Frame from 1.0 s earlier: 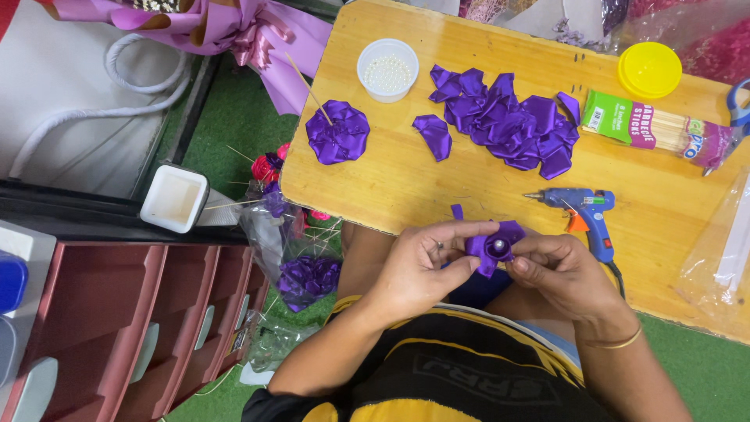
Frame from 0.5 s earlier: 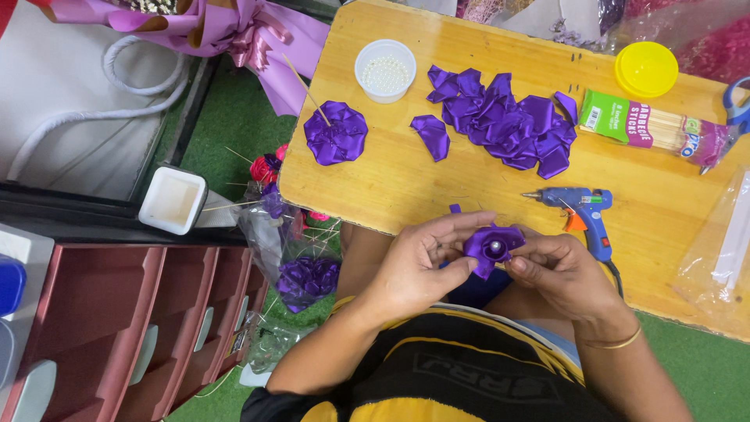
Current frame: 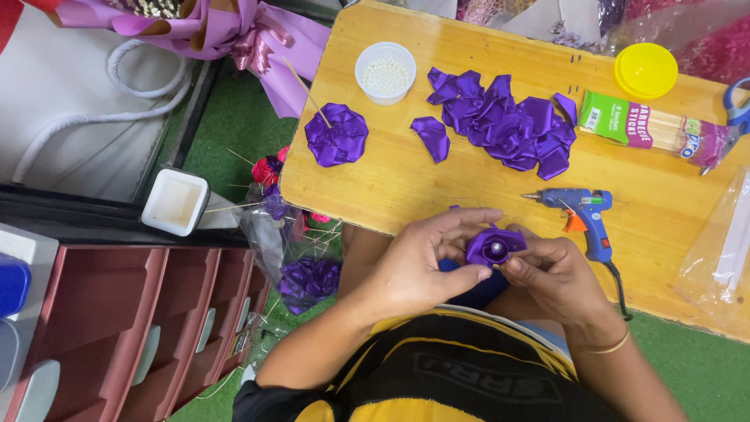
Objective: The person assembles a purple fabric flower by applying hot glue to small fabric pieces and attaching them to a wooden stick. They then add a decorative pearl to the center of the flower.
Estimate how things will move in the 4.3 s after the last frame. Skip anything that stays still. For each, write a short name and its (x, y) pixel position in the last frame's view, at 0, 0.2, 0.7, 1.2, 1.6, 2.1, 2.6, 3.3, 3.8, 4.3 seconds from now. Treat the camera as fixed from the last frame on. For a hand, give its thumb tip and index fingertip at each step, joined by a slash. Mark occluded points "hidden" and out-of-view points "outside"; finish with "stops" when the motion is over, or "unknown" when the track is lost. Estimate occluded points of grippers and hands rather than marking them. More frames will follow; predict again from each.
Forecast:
purple fabric rosebud on a wooden stick: (496, 249) (491, 248) (483, 255) (483, 248) (478, 244) (484, 238) (490, 235) (498, 258) (498, 250) (502, 235)
left hand: (489, 272)/(501, 209) (497, 271)/(504, 207) (513, 281)/(530, 218) (496, 267)/(520, 209) (485, 255)/(507, 204) (492, 288)/(497, 203) (509, 259)/(488, 190) (515, 273)/(504, 248) (508, 261)/(502, 247) (503, 270)/(502, 235)
right hand: (503, 263)/(493, 258) (498, 261)/(491, 259) (498, 271)/(487, 254) (498, 265)/(487, 248) (499, 262)/(489, 247) (500, 258)/(495, 239) (499, 257)/(501, 237) (499, 267)/(499, 256) (492, 260)/(493, 255) (505, 257)/(498, 249)

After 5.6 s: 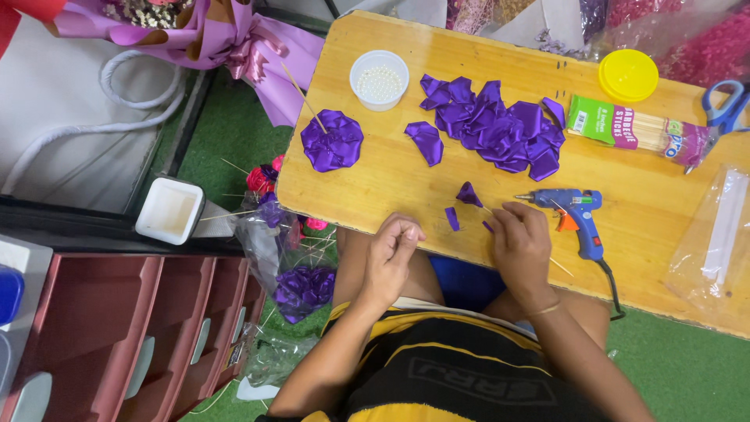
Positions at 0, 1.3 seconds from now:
left hand: (412, 226)/(422, 239) (452, 269)/(458, 272)
right hand: (497, 213)/(500, 211) (685, 273)/(707, 280)

